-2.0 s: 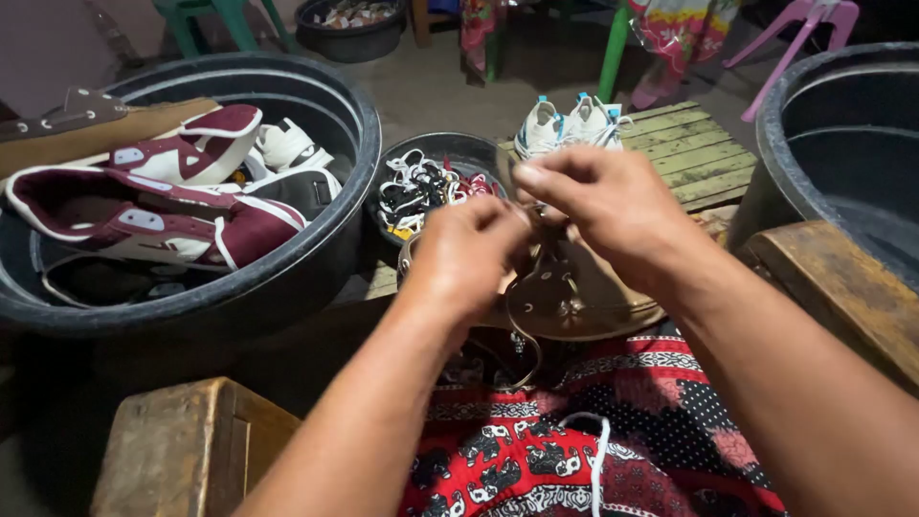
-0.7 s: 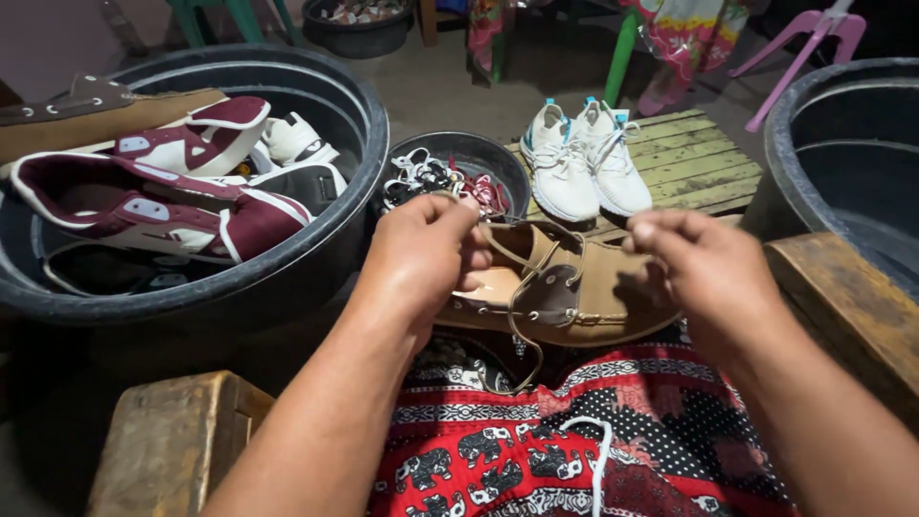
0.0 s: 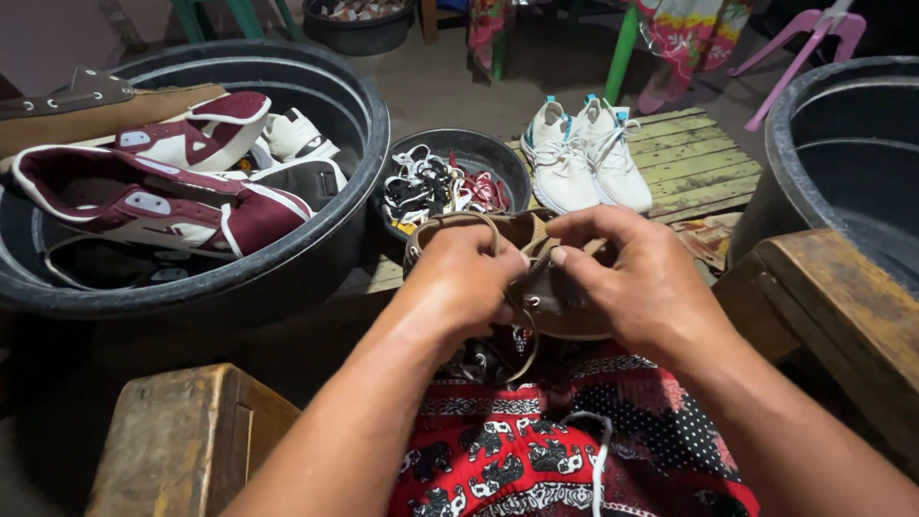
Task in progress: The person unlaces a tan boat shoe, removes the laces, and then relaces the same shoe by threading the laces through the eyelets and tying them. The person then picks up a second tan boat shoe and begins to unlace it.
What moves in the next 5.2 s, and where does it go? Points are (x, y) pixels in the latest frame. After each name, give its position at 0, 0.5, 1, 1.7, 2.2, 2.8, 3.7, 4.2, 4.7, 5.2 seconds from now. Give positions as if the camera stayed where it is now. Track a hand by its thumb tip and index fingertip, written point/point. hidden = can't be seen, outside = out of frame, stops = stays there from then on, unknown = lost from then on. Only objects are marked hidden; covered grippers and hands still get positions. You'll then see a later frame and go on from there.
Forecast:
tan shoelace: (514, 256) (510, 231) (523, 226) (551, 228) (550, 259) (542, 250) (553, 249) (553, 237) (519, 217) (501, 160)
left hand: (528, 255)/(521, 270) (498, 200)/(502, 216) (511, 197)/(517, 199) (535, 213)/(542, 238) (536, 201)/(558, 216) (523, 193)/(556, 215) (563, 226)/(583, 252) (541, 199)/(564, 217) (513, 144)/(529, 163) (449, 102)/(471, 112)
right hand: (566, 261)/(559, 237) (538, 242)/(528, 223) (542, 240)/(534, 214) (566, 242)/(563, 227) (586, 247)/(568, 251) (564, 248)/(564, 242) (567, 197)/(549, 196) (553, 167)/(533, 175) (554, 160)/(524, 175) (532, 186)/(516, 208)

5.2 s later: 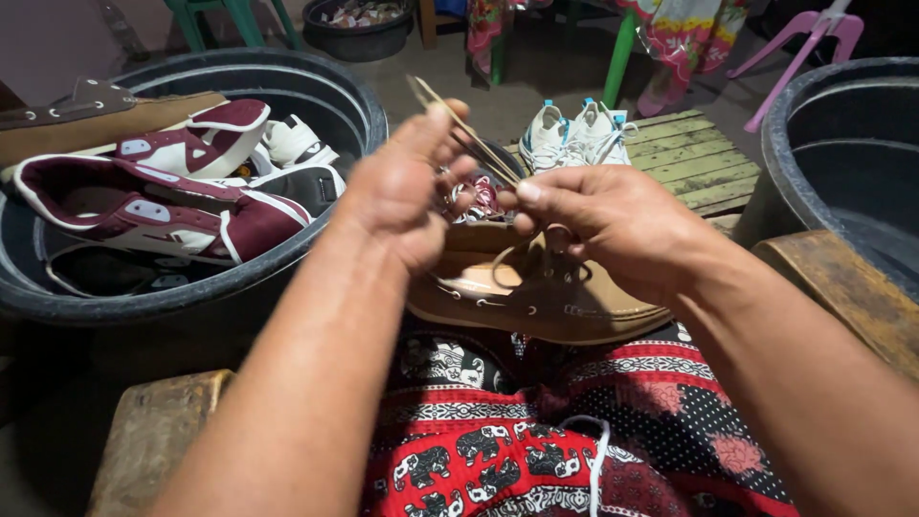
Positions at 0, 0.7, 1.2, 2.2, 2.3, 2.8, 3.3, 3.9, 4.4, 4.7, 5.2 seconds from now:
tan boat shoe: (543, 290) (549, 286) (555, 285) (556, 293) (566, 304) (572, 379) (573, 365) (582, 357) (584, 348) (581, 348) (576, 348)
tan shoelace: (495, 164) (501, 160) (522, 185) (510, 207) (529, 214) (588, 242) (537, 242) (566, 229) (563, 234) (569, 234) (561, 228)
left hand: (442, 106)/(465, 117) (471, 128)/(491, 138) (515, 163)/(529, 186) (467, 148)/(480, 157) (484, 146)/(500, 151) (572, 151)/(595, 162) (475, 173)/(492, 180) (533, 132)/(546, 152) (517, 141)/(528, 158) (524, 144)/(536, 157) (536, 106)/(548, 122)
right hand: (526, 190)/(511, 212) (527, 177)/(511, 195) (524, 172)/(521, 190) (576, 240)/(577, 250) (587, 251)/(595, 260) (644, 286)/(634, 295) (613, 307)/(601, 291) (618, 256)/(607, 244) (617, 297)/(630, 325) (589, 304)/(603, 335) (630, 306)/(623, 334)

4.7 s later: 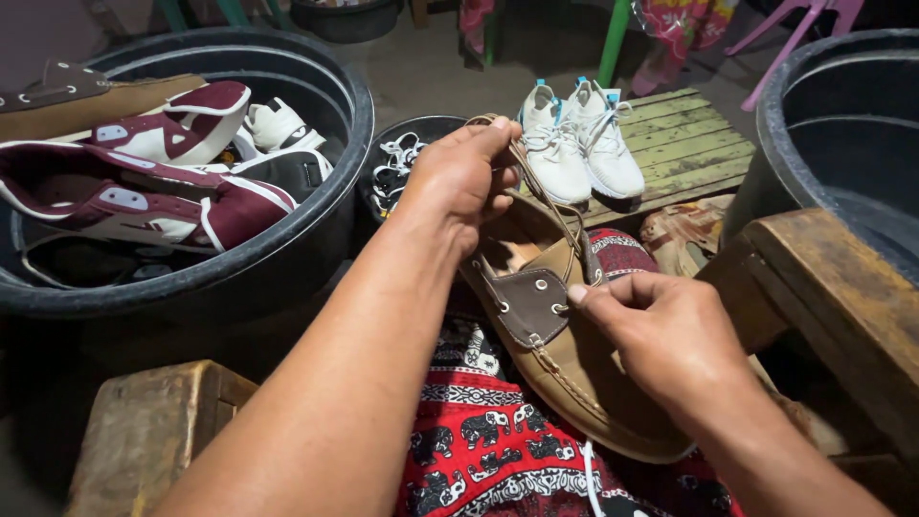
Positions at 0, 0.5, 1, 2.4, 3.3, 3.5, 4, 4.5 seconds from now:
tan shoelace: (553, 215) (545, 209) (540, 191) (586, 203) (557, 195) (534, 210) (568, 197) (575, 211)
left hand: (506, 123)/(518, 137) (516, 82)/(529, 100) (494, 61)/(508, 76) (602, 61)/(600, 84) (461, 165)/(470, 175) (461, 225)/(467, 225) (562, 284)/(552, 265) (563, 287)/(547, 272)
right hand: (574, 286)/(589, 317) (616, 287)/(609, 315) (602, 300)/(600, 313) (607, 276)/(602, 282) (627, 227)/(627, 241) (622, 220)/(618, 234) (604, 218)/(603, 239) (604, 220)/(606, 233)

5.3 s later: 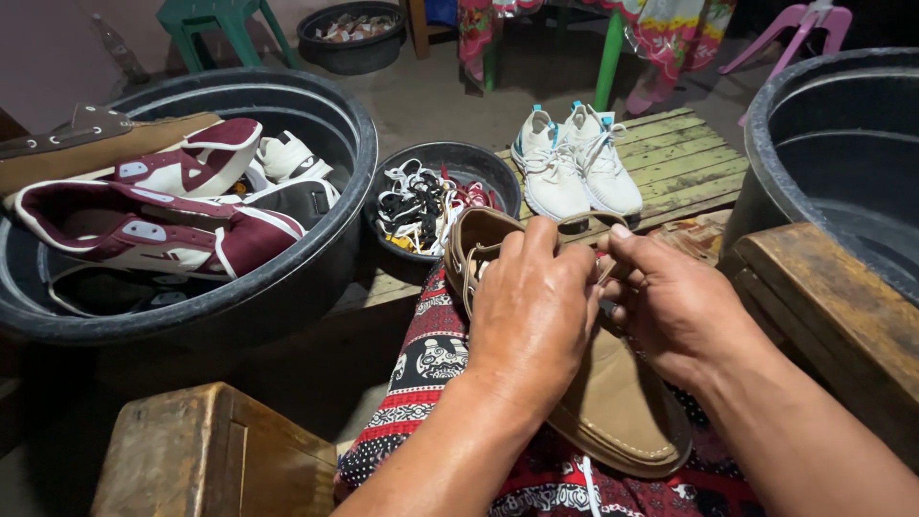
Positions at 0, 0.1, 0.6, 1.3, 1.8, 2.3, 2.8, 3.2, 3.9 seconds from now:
tan boat shoe: (592, 356) (592, 358) (584, 355) (604, 366) (602, 373) (589, 368) (604, 370) (595, 365) (573, 347)
tan shoelace: (592, 220) (596, 219) (603, 272) (609, 239) (640, 233) (600, 245) (621, 393) (602, 388) (580, 366)
left hand: (596, 291)/(586, 270) (589, 302)/(579, 282) (598, 223)/(574, 269) (621, 276)/(603, 268) (617, 269)/(597, 281) (617, 247)/(596, 260) (612, 275)/(594, 266) (606, 277)/(585, 269) (542, 268)/(538, 262)
right hand: (620, 233)/(608, 248) (633, 230)/(613, 244) (612, 256)/(596, 269) (642, 246)/(607, 295) (637, 249)/(625, 266) (601, 322)/(601, 337) (624, 243)/(599, 240) (619, 253)/(599, 249) (623, 264)/(614, 264)

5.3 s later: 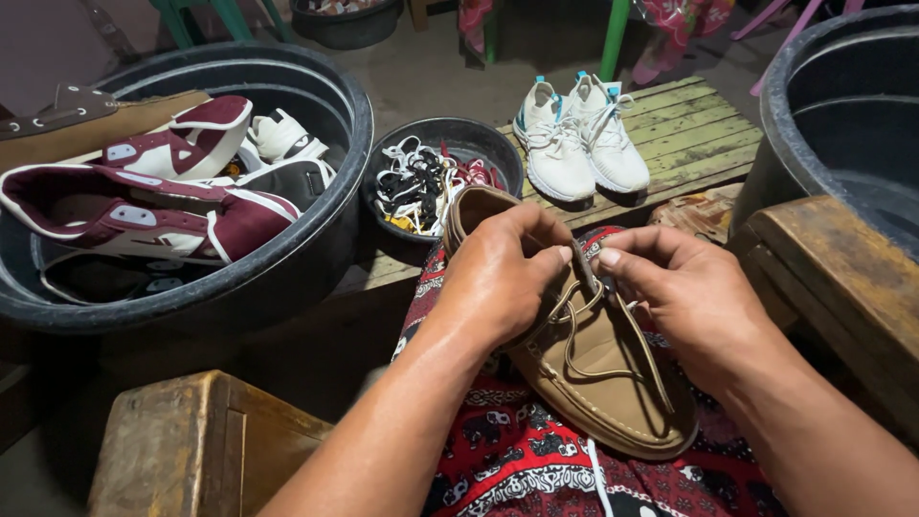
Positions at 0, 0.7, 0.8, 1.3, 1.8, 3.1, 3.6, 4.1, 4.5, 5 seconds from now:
tan boat shoe: (572, 327) (574, 324) (574, 323) (567, 300) (564, 298) (574, 292) (573, 297) stops
tan shoelace: (586, 345) (579, 326) (580, 323) (576, 292) (572, 289) (588, 268) (593, 268) (593, 235) (572, 244) (576, 256)
left hand: (569, 253)/(561, 242) (582, 249)/(577, 242) (582, 242)/(572, 243) (574, 218)/(562, 225) (573, 219)/(571, 228) (569, 191)/(572, 206) (559, 187)/(564, 201) (594, 202)/(593, 222) (551, 135)/(556, 149) (569, 217)/(548, 232)
right hand: (607, 257)/(605, 253) (615, 257)/(612, 261) (618, 252)/(614, 254) (597, 249)/(599, 247) (586, 243)/(611, 250) (591, 141)/(591, 160) (576, 179)/(570, 195) (612, 109)/(609, 119) (573, 188)/(556, 208) (571, 179)/(560, 190)

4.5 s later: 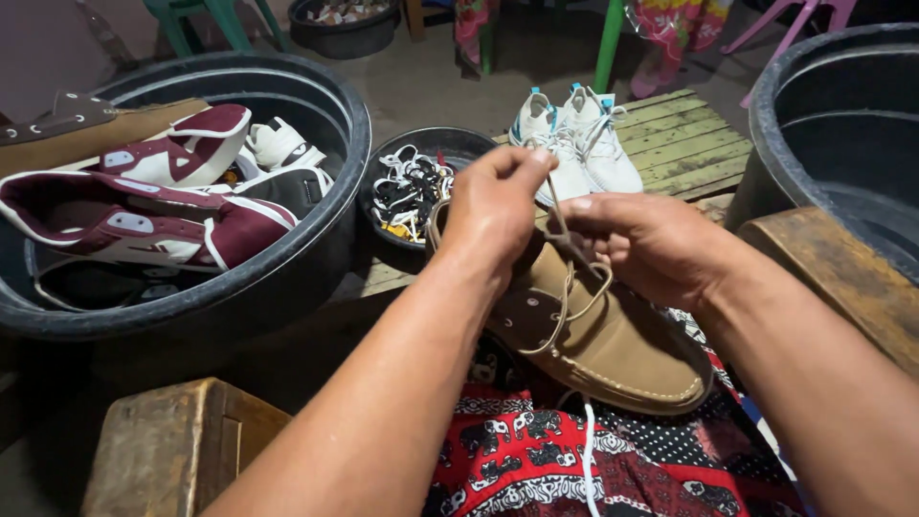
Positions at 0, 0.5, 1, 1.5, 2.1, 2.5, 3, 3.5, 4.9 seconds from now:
tan boat shoe: (574, 316) (572, 314) (574, 304) (572, 267) (571, 264) (572, 265) (568, 253) (567, 258) (571, 268)
tan shoelace: (569, 258) (572, 271) (571, 280) (583, 231) (575, 253) (576, 254) (588, 243) (587, 229) (578, 232)
left hand: (547, 152)/(552, 166) (565, 232)/(544, 247) (569, 226)/(568, 251) (559, 204)/(565, 226) (557, 218)/(543, 214) (551, 225)/(536, 216) (583, 288)/(561, 289) (580, 241)/(562, 254) (556, 276)/(549, 255)
right hand: (568, 203)/(552, 223) (567, 194)/(556, 205) (627, 208)/(622, 216) (586, 275)/(601, 274) (555, 293)/(556, 320) (552, 300)/(545, 315) (602, 253)/(587, 273) (602, 229)/(607, 268) (592, 196)/(591, 193)

